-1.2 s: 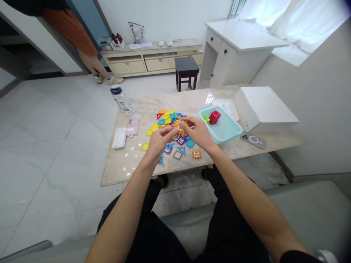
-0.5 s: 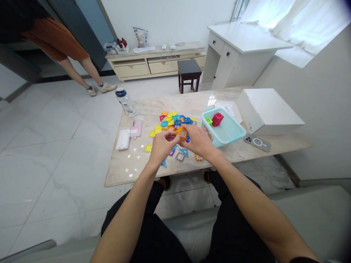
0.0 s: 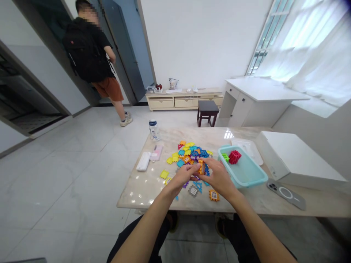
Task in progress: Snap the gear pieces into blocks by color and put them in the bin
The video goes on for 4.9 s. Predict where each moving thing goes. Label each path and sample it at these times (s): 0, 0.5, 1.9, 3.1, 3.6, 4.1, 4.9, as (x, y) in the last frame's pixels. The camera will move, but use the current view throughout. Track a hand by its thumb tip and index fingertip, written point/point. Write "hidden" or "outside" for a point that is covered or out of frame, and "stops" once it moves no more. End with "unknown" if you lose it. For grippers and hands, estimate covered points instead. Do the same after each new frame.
stack of orange gear pieces: (200, 168) (201, 169) (198, 165) (217, 192) (217, 193) (216, 192) (211, 171)
orange square gear piece: (214, 195) (214, 195) (214, 195) (214, 195) (214, 195) (214, 194) (210, 175)
left hand: (202, 164)/(203, 172) (204, 167)/(203, 171) (198, 161)/(199, 166) (191, 155)/(195, 157) (190, 156)/(192, 157) (191, 156)/(192, 157) (204, 162)/(205, 166)
right hand: (198, 173)/(197, 161) (197, 174)/(196, 160) (195, 172)/(195, 158) (219, 199)/(215, 188) (219, 198)/(215, 191) (218, 199)/(215, 192) (208, 179)/(209, 163)

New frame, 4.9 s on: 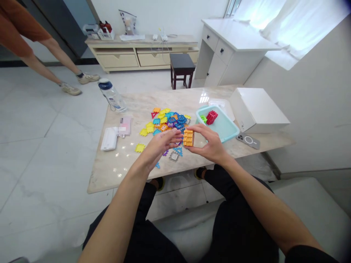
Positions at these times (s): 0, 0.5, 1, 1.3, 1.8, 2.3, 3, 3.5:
stack of orange gear pieces: (188, 137) (189, 141) (190, 141) (189, 143) (189, 144) (184, 142) (179, 142) (182, 141)
left hand: (179, 129)/(181, 134) (193, 142)/(192, 142) (196, 145)/(194, 142) (194, 142)/(194, 141) (195, 143)/(193, 144) (190, 141)/(190, 143) (187, 139)/(186, 142) (189, 138)/(186, 136)
right hand: (185, 146)/(186, 129) (185, 150)/(184, 130) (185, 148)/(183, 133) (185, 150)/(182, 133) (183, 150)/(181, 132) (179, 150)/(177, 133) (176, 150)/(175, 131) (180, 148)/(178, 136)

